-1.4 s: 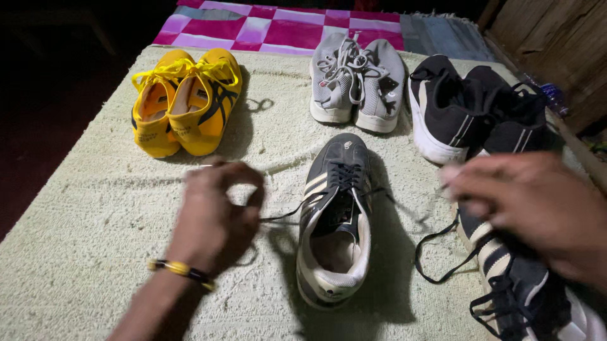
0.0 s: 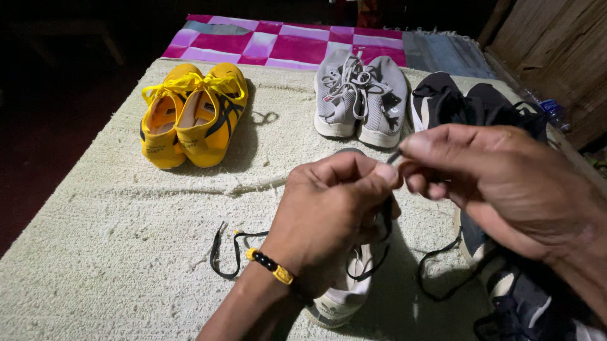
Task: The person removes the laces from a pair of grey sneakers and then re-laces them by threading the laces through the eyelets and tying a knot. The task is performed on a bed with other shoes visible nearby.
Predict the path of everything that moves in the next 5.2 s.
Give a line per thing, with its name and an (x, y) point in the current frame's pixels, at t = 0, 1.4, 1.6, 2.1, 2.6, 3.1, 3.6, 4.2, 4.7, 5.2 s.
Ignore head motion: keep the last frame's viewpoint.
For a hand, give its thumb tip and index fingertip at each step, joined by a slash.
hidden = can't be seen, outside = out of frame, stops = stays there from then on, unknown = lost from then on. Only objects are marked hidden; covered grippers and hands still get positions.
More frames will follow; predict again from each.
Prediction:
dark grey sneaker with white stripes: (349, 260) (339, 242) (336, 243) (334, 241) (330, 242) (329, 243) (326, 244) (336, 237) stops
black shoelace: (384, 213) (340, 191) (337, 190) (337, 190) (335, 187) (336, 188) (342, 191) (348, 195) stops
left hand: (391, 172)/(395, 186) (323, 214)/(320, 217) (320, 209)/(320, 216) (315, 211)/(317, 217) (317, 210)/(318, 218) (318, 210)/(319, 219) (318, 211)/(319, 220) (334, 217)/(336, 214) (353, 253)/(342, 278) (333, 228)/(325, 237)
right hand: (428, 145)/(409, 163) (342, 218)/(348, 216) (330, 220)/(341, 220) (327, 216)/(338, 214) (324, 219)/(336, 222) (326, 216)/(337, 213) (327, 216)/(333, 213) (345, 209)/(353, 225) (362, 258)/(364, 260) (354, 237)/(361, 240)

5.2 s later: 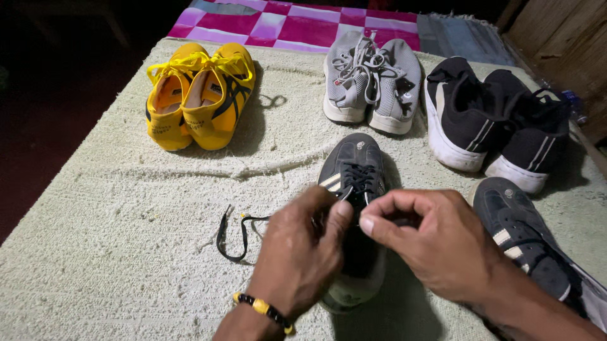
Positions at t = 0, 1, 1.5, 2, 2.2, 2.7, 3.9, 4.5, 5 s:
dark grey sneaker with white stripes: (354, 223) (338, 228) (340, 228) (342, 227) (342, 227) (347, 224) stops
black shoelace: (358, 182) (350, 173) (352, 174) (353, 172) (353, 173) (354, 175) (338, 186) (347, 184) (350, 181)
left hand: (343, 212)/(334, 222) (326, 200)/(327, 210) (327, 195)/(329, 207) (330, 195)/(331, 200) (329, 197)/(331, 201) (327, 198)/(327, 196) (321, 207)/(317, 208) (246, 238)/(235, 251) (307, 186)/(318, 176)
right hand: (364, 222)/(370, 225) (333, 198)/(344, 197) (341, 202)/(345, 210) (339, 200)/(345, 205) (338, 198)/(341, 199) (344, 202)/(347, 203) (361, 181)/(354, 174) (366, 223)/(397, 211) (370, 222)/(394, 203)

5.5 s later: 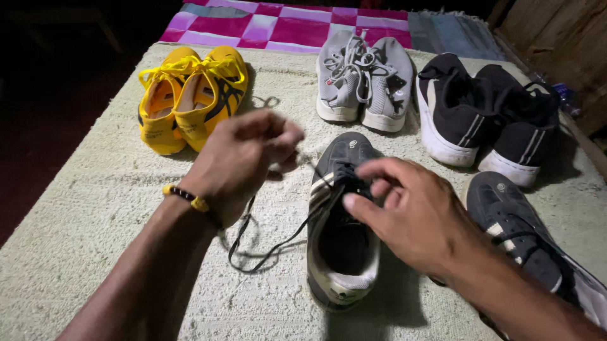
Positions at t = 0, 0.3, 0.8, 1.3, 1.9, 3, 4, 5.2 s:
dark grey sneaker with white stripes: (343, 223) (343, 223) (343, 223) (343, 223) (349, 237) (348, 230) (350, 244) (349, 229)
black shoelace: (341, 178) (342, 164) (355, 177) (354, 173) (413, 183) (361, 194) (372, 208) (356, 182)
left hand: (296, 139)/(301, 144) (298, 121)/(302, 121) (303, 156)/(313, 155) (323, 152)/(332, 156) (362, 222)/(369, 196) (333, 229)/(331, 226) (377, 236)/(384, 198) (336, 202)/(335, 211)
right hand: (349, 209)/(364, 182) (361, 163)/(356, 169) (421, 163)/(412, 171) (473, 144)/(455, 150) (395, 202)/(390, 196) (430, 203)/(426, 204) (405, 219)/(399, 206) (375, 210)/(380, 216)

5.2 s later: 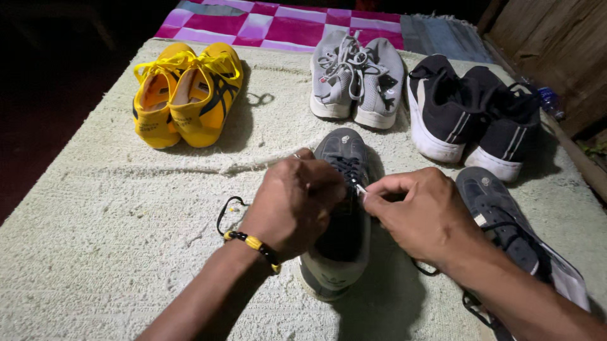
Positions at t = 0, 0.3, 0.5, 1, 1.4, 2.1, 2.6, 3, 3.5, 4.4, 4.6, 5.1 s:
dark grey sneaker with white stripes: (340, 218) (344, 219) (346, 219) (347, 220) (338, 218) (335, 213) (335, 213) (337, 213) (335, 219) (334, 230) stops
left hand: (327, 192)/(327, 201) (344, 200)/(345, 197) (347, 197)/(348, 196) (352, 192)/(353, 191) (340, 199)/(329, 186) (307, 203)/(302, 203) (284, 198)/(284, 206) (327, 215)/(312, 195) (306, 215)/(310, 213) (268, 164)/(258, 176) (291, 175)/(275, 213) (338, 163)/(335, 171)
right hand: (365, 200)/(370, 207) (370, 199)/(368, 200) (373, 202)/(370, 199) (378, 199)/(375, 198) (400, 182)/(388, 186) (394, 205)/(392, 219) (500, 158)/(504, 176) (352, 216)/(377, 206) (363, 224)/(386, 235) (411, 182)/(411, 178) (399, 179)/(420, 191) (365, 159)/(363, 167)

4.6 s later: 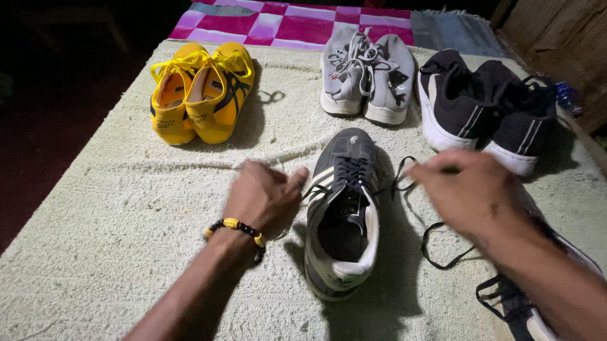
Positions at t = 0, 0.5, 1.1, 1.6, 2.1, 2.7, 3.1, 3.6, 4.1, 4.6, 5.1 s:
black shoelace: (351, 173) (364, 168) (372, 160) (370, 153) (373, 153) (360, 163) (361, 163) (363, 162) (354, 166) (374, 156) (365, 167)
left hand: (303, 170)/(287, 207) (350, 157)/(346, 165) (371, 145)/(378, 148) (372, 118)/(368, 129) (374, 159)/(373, 169) (341, 151)/(338, 172) (344, 157)/(340, 174) (342, 150)/(344, 166) (348, 135)/(348, 147) (378, 152)/(375, 163) (372, 138)/(370, 154)
right hand: (410, 174)/(432, 186) (377, 153)/(374, 162) (377, 130)/(369, 139) (363, 182)/(351, 173) (389, 123)/(376, 128) (451, 135)/(441, 135) (480, 118)/(470, 119) (453, 130)/(448, 141) (367, 179)/(366, 182) (380, 140)/(378, 146) (374, 172)/(371, 166)

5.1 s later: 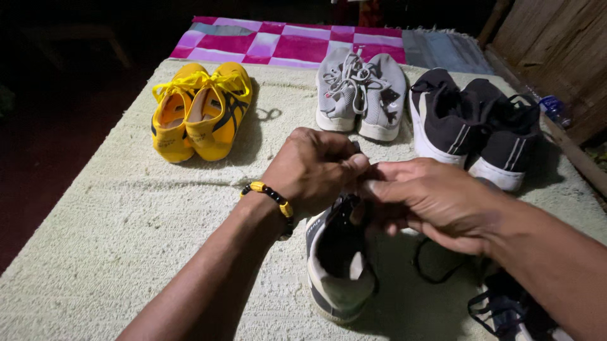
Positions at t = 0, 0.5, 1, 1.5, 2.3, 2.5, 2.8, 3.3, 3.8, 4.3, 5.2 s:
black shoelace: (358, 185) (359, 187) (368, 190) (348, 190) (348, 195) (344, 196) (346, 197) (349, 192) (348, 192) (350, 196) (355, 189)
left hand: (364, 158)/(362, 173) (360, 164)/(360, 178) (358, 173)/(362, 189) (300, 186)/(308, 196) (300, 182)/(303, 191) (326, 197)/(319, 226) (330, 202)/(327, 211) (318, 175)/(322, 193) (314, 187)/(322, 203) (316, 200)/(316, 209) (348, 189)/(344, 202)
right hand: (368, 190)/(365, 183) (377, 191)/(364, 180) (387, 180)/(398, 197) (459, 146)/(475, 158) (401, 194)/(417, 211) (360, 201)/(380, 230) (366, 204)/(372, 216) (386, 189)/(374, 195) (388, 196)/(384, 201) (378, 204)/(381, 209) (363, 203)/(375, 209)

